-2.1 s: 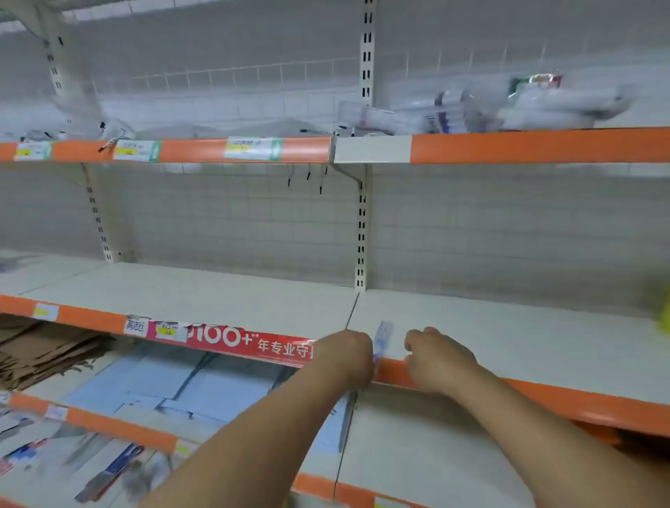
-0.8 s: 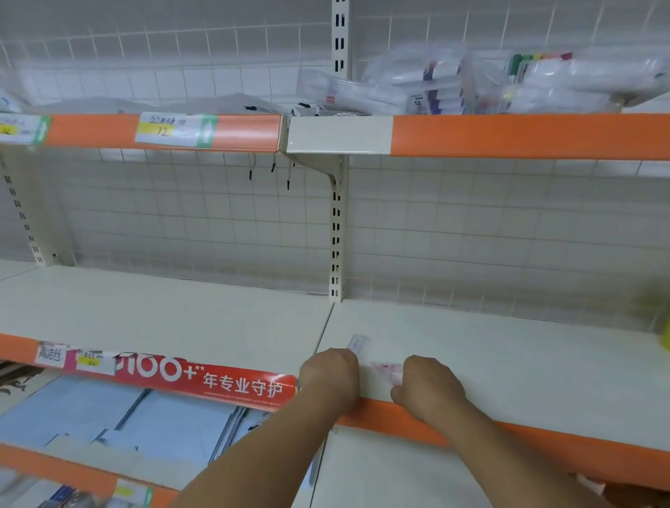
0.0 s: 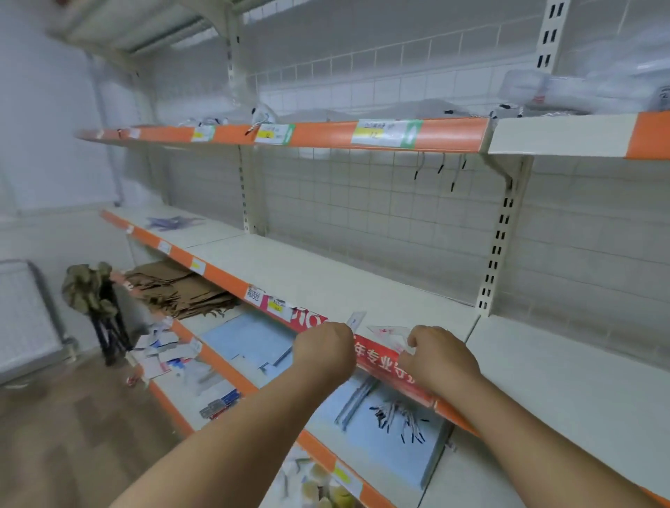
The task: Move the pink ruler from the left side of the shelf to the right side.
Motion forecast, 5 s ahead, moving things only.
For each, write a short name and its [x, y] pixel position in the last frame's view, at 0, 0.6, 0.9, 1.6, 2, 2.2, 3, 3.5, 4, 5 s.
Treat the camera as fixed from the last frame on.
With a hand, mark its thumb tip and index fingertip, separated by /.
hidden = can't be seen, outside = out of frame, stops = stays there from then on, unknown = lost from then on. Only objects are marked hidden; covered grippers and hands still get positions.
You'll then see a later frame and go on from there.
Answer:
pink transparent triangle ruler: [392, 336] [184, 297] [139, 293] [90, 249] [53, 232] [46, 232] [95, 213] [157, 210] [168, 220] [162, 223]
blue patterned straight ruler: [355, 323] [147, 289] [90, 287] [53, 246] [22, 233] [18, 232] [71, 204] [134, 212] [149, 219] [151, 218]
left hand: [329, 339]/[334, 338] [122, 307]/[134, 312] [63, 304]/[72, 306] [42, 254]/[43, 258] [7, 239]/[9, 244] [6, 238]/[8, 241] [63, 206]/[71, 207] [131, 208]/[133, 211] [151, 215]/[156, 216] [149, 223]/[154, 218]
right hand: [398, 347]/[405, 342] [202, 308]/[205, 308] [142, 297]/[154, 294] [100, 252]/[105, 254] [59, 237]/[64, 237] [54, 236]/[57, 237] [100, 214]/[104, 215] [154, 213]/[162, 214] [165, 219]/[172, 221] [161, 227]/[166, 221]

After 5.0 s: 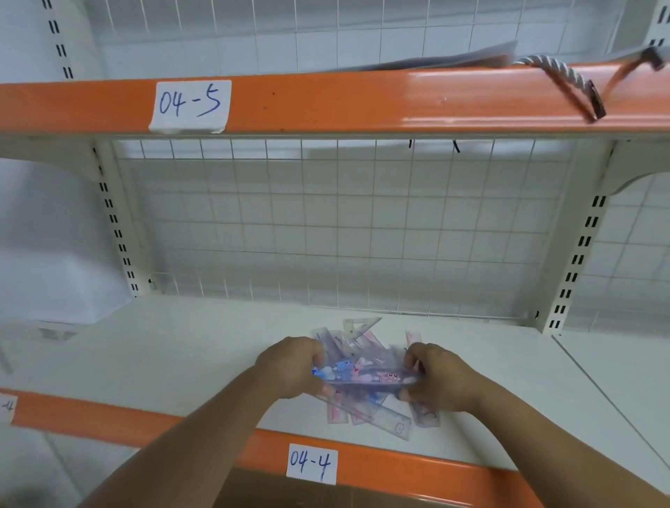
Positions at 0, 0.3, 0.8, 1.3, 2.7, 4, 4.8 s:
pink transparent triangle ruler: [382, 376] [385, 373] [380, 384] [377, 384] [451, 396] outside outside
blue patterned straight ruler: [351, 374] [344, 365] [348, 376] [345, 380] [313, 378] stops
left hand: [326, 386]/[321, 365] [320, 379]/[314, 357] [318, 387]/[315, 354] [318, 389]/[318, 366] [376, 369]/[382, 366] outside outside
right hand: [398, 393]/[405, 369] [409, 378]/[415, 363] [400, 393]/[400, 364] [394, 388]/[392, 358] [476, 404]/[471, 376] outside outside

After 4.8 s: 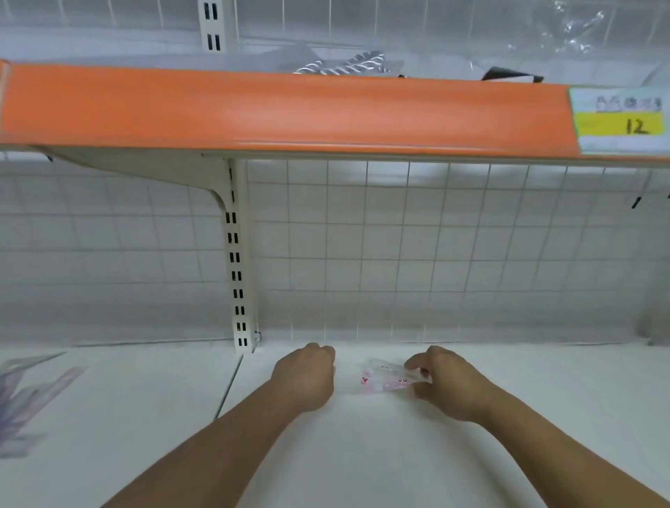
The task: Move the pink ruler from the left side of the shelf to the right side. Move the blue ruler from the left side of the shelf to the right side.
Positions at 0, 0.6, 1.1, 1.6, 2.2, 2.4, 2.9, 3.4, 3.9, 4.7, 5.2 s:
pink transparent triangle ruler: [385, 378] [421, 383] [413, 374] [415, 375] [418, 378] [417, 377] [418, 376] [423, 379] stops
left hand: [328, 360]/[325, 362] [362, 389]/[358, 388] [353, 381]/[341, 379] [396, 385]/[381, 376] [392, 391]/[377, 383] [391, 390]/[375, 382] [392, 391]/[376, 384] [377, 400]/[359, 395] [234, 438]/[215, 430] outside outside
right hand: [407, 381]/[400, 359] [440, 387]/[432, 370] [432, 384]/[428, 369] [435, 383]/[430, 371] [438, 380]/[430, 364] [438, 383]/[431, 368] [439, 380]/[433, 364] [418, 377]/[420, 387] [288, 412]/[301, 421] outside outside

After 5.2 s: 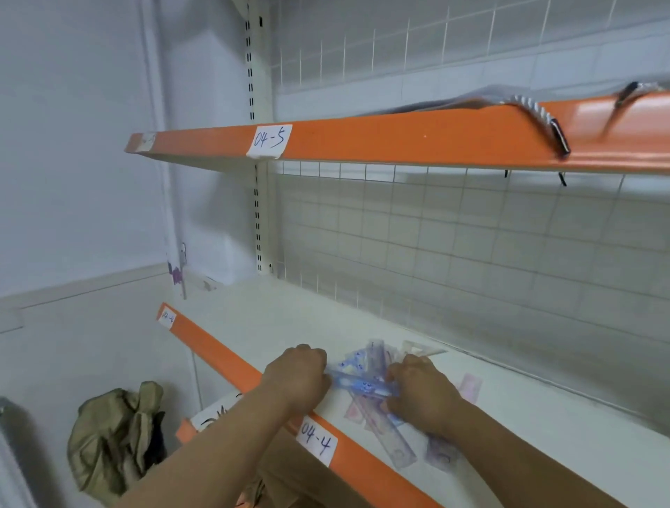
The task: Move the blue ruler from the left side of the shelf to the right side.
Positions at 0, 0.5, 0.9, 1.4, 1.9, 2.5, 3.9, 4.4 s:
blue patterned straight ruler: [361, 384] [355, 376] [359, 373] [371, 372] [407, 402] [505, 458] hidden hidden
blue patterned straight ruler: hidden [353, 384] [357, 384] [362, 384] [364, 361] [349, 371] stops
left hand: [328, 368]/[320, 363] [314, 353]/[317, 350] [312, 350]/[316, 351] [317, 350]/[320, 352] [341, 374]/[350, 376] [424, 405]/[426, 406] outside outside
right hand: [387, 396]/[386, 377] [393, 388]/[393, 380] [401, 386]/[398, 374] [413, 383]/[413, 370] [459, 431]/[459, 418] [582, 507]/[584, 480] unknown

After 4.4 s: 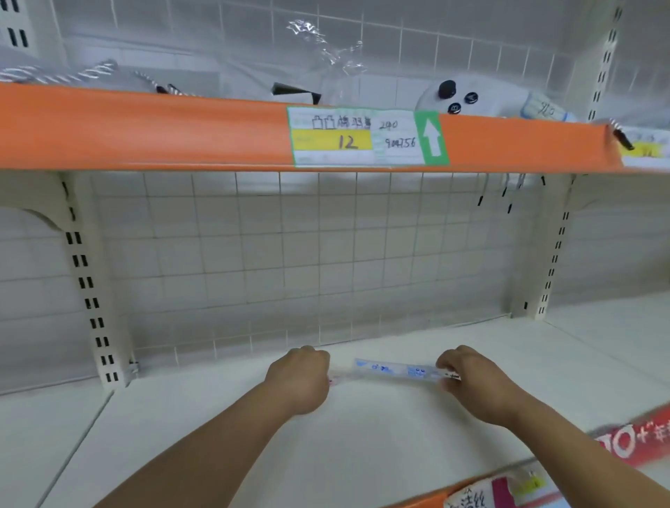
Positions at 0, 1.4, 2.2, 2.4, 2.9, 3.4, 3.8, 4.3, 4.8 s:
blue patterned straight ruler: [400, 370] [396, 360] [395, 362] [393, 362] [434, 350] stops
left hand: [322, 369]/[322, 366] [383, 366]/[368, 366] [381, 365]/[368, 364] [378, 367]/[364, 366] [337, 390]/[322, 387] outside outside outside outside
right hand: [441, 375]/[435, 368] [441, 350]/[441, 345] [439, 352]/[445, 347] [438, 352]/[435, 348] [386, 355]/[377, 350] [139, 482]/[140, 460] outside outside outside

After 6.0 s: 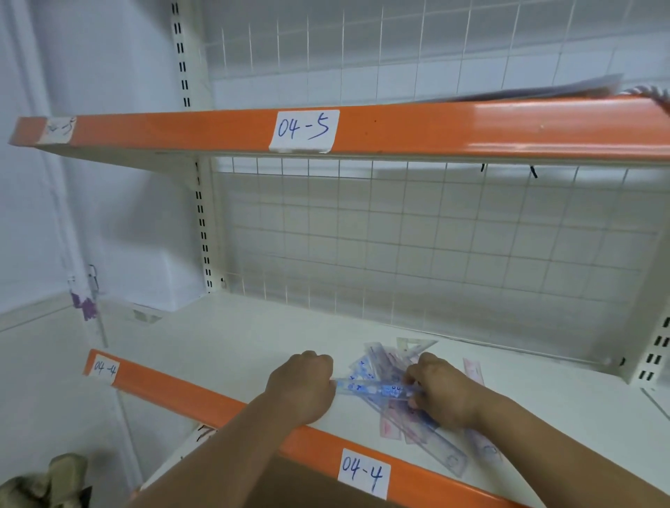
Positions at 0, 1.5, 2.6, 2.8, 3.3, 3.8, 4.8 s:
blue patterned straight ruler: [377, 389] outside outside outside outside outside outside
left hand: [333, 372]/[326, 368] outside outside outside outside outside outside
right hand: [407, 390]/[400, 379] outside outside outside outside outside outside

